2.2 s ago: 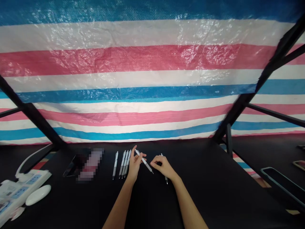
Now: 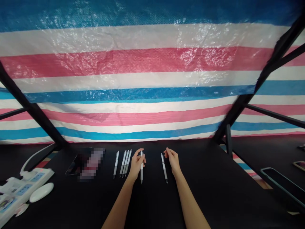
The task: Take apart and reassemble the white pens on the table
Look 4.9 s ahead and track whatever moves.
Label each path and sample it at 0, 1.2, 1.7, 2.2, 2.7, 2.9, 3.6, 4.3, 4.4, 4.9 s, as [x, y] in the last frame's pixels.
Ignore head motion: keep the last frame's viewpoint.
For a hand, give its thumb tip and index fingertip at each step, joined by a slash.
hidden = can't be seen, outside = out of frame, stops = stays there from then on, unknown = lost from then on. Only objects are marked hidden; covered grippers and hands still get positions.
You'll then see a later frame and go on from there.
white pen: [142, 167] [142, 169] [142, 170] [136, 155] [133, 157] [132, 158] [129, 162] stops
white pen: [164, 167] [164, 167] [164, 167] [164, 167] [164, 167] [162, 170] [150, 161] [149, 158] [149, 159] [148, 160]
left hand: [145, 154]/[144, 149] [145, 154]/[145, 151] [145, 154]/[145, 151] [139, 156]/[135, 145] [130, 160]/[135, 150] [133, 158]/[136, 150] [147, 158]/[147, 152] [143, 153]/[143, 153] [143, 153]/[145, 153] [145, 155]/[146, 154]
right hand: [167, 147]/[164, 153] [165, 148]/[163, 154] [165, 148]/[163, 154] [165, 148]/[163, 155] [164, 150]/[163, 156] [160, 156]/[162, 158] [154, 160]/[151, 158] [159, 153]/[159, 161] [160, 153]/[162, 163] [159, 154]/[164, 163]

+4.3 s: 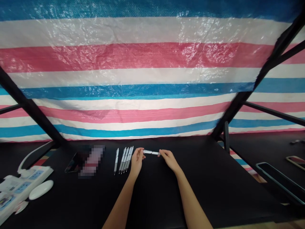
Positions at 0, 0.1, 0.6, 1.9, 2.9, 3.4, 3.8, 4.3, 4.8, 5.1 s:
left hand: [143, 149]/[144, 149] [144, 150]/[145, 149] [146, 151]/[146, 151] [145, 150]/[146, 152] [141, 150]/[142, 158] [141, 150]/[142, 157] [137, 149]/[140, 156] [137, 149]/[140, 156] [136, 149]/[138, 158] [135, 149]/[137, 158]
right hand: [160, 150]/[159, 157] [160, 149]/[162, 159] [159, 150]/[165, 159] [162, 149]/[167, 156] [161, 149]/[166, 157] [160, 149]/[163, 158] [156, 155]/[156, 152] [156, 154]/[155, 158] [157, 156]/[156, 155] [160, 152]/[157, 152]

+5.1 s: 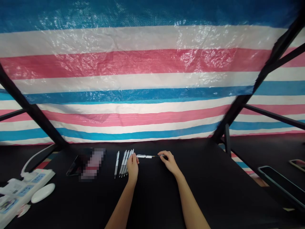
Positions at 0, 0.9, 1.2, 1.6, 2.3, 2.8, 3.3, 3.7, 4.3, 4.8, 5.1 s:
left hand: [135, 152]/[137, 161] [134, 152]/[137, 160] [134, 152]/[137, 160] [134, 153]/[137, 160] [139, 153]/[140, 162] [140, 154]/[141, 162] [141, 155]/[142, 155] [142, 156]/[142, 156] stops
right hand: [161, 156]/[158, 155] [162, 155]/[159, 155] [161, 155]/[158, 155] [161, 155]/[158, 154] [156, 157]/[154, 156] [156, 156]/[156, 162] [156, 158]/[155, 157] [156, 156]/[154, 158] [157, 155]/[156, 155] stops

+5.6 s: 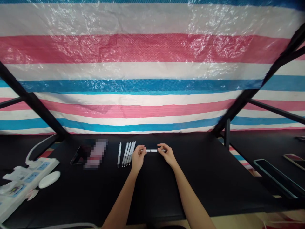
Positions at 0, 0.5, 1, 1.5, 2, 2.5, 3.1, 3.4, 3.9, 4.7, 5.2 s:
white pen: [152, 151] [153, 150] [152, 149] [153, 152] [153, 152] [150, 154] [147, 155] stops
left hand: [146, 148]/[144, 147] [146, 148]/[145, 146] [145, 147]/[144, 146] [147, 149]/[147, 149] [146, 149]/[145, 148] [148, 144]/[145, 138] stops
right hand: [158, 148]/[157, 146] [159, 146]/[157, 145] [158, 147]/[157, 144] [158, 146]/[156, 148] [157, 147]/[155, 148] [154, 149]/[151, 145] [163, 143]/[159, 146] stops

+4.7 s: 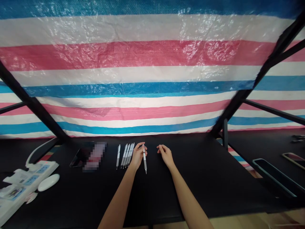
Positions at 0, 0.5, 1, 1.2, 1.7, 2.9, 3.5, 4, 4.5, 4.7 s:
white pen: [131, 155] [131, 155] [131, 155] [131, 155] [131, 155] [131, 155] [131, 155] [147, 155] [151, 156] [151, 156]
white pen: [144, 159] [144, 157] [144, 158] [145, 159] [142, 159] [132, 149] [133, 155] [149, 156] [153, 157] [153, 155]
white pen: [118, 156] [118, 156] [118, 156] [118, 156] [118, 156] [118, 156] [124, 153] [138, 156] [142, 158] [141, 158]
bunch of white pens: [126, 156] [126, 156] [126, 156] [126, 156] [126, 156] hidden [128, 155] [142, 156] [146, 157] [147, 156]
left hand: [145, 145]/[145, 143] [144, 144]/[144, 141] [145, 144]/[145, 142] [146, 145]/[146, 143] [147, 148]/[145, 141] [133, 146]/[134, 144] [124, 150]/[123, 149] [139, 152]/[138, 151] [143, 155]/[143, 152] [143, 154]/[142, 151]
right hand: [160, 145]/[157, 148] [160, 145]/[157, 148] [160, 144]/[156, 148] [160, 144]/[156, 148] [159, 145]/[156, 149] [159, 146]/[156, 149] [158, 146]/[156, 149] [155, 149]/[155, 151] stops

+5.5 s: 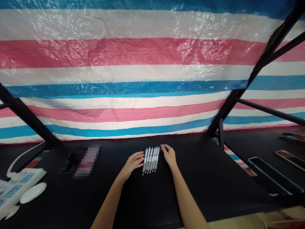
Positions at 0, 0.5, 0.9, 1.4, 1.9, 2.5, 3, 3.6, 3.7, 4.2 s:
left hand: [143, 156]/[144, 152] [144, 158]/[145, 154] [137, 154]/[137, 153] [136, 154]/[137, 154] stops

